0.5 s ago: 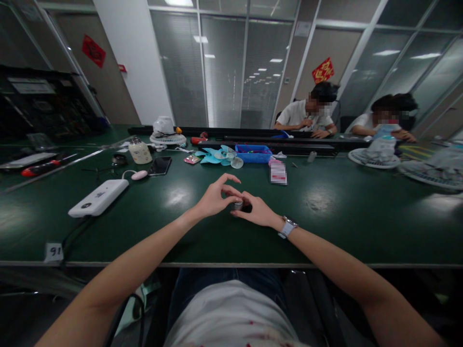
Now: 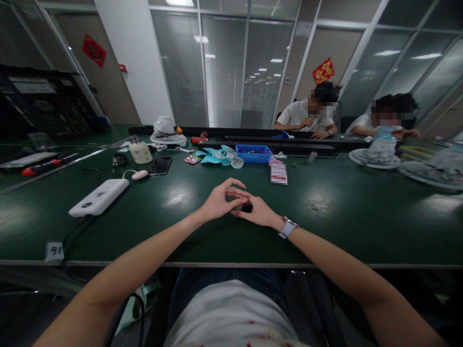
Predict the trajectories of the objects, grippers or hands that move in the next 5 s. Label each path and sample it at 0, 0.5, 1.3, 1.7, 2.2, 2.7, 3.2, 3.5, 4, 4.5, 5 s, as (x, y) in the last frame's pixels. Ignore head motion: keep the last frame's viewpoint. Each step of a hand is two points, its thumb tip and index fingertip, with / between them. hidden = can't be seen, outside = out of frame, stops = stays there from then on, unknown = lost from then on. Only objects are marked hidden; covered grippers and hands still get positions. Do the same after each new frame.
left hand: (246, 202)/(245, 189) (241, 202)/(238, 184) (242, 200)/(239, 185) (242, 200)/(237, 179) (240, 199)/(240, 184) (242, 199)/(238, 184) (220, 193)/(219, 176) (216, 197)/(217, 184) (213, 200)/(217, 186) (237, 195)/(237, 187) (242, 200)/(242, 186)
right hand: (233, 214)/(230, 196) (234, 215)/(238, 206) stops

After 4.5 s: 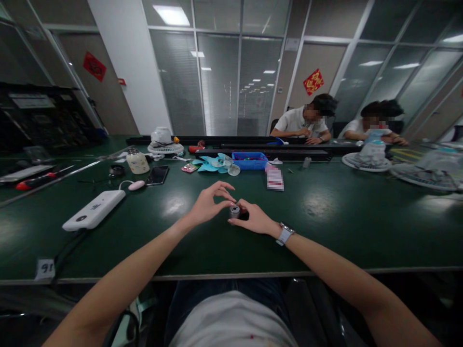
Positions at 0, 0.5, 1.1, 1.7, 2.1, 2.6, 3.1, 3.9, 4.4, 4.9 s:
left hand: (234, 203)/(233, 194) (238, 208)/(238, 194) (237, 213)/(238, 196) (237, 214)/(235, 194) (237, 214)/(238, 194) (238, 215)/(239, 195) (239, 210)/(238, 195) stops

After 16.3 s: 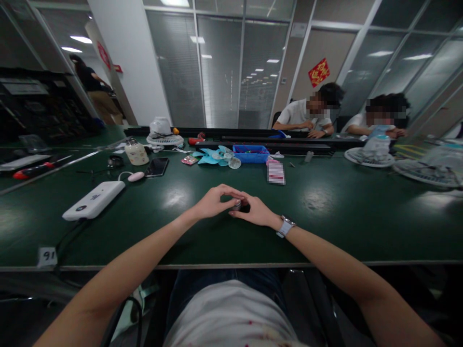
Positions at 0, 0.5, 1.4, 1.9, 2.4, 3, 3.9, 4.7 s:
left hand: (239, 202)/(244, 198) (212, 199)/(216, 187) (206, 203)/(213, 191) (237, 199)/(233, 190) (236, 195)/(233, 189) (239, 207)/(241, 187) (238, 201)/(237, 188) (240, 199)/(236, 194)
right hand: (231, 215)/(231, 198) (231, 216)/(236, 206) stops

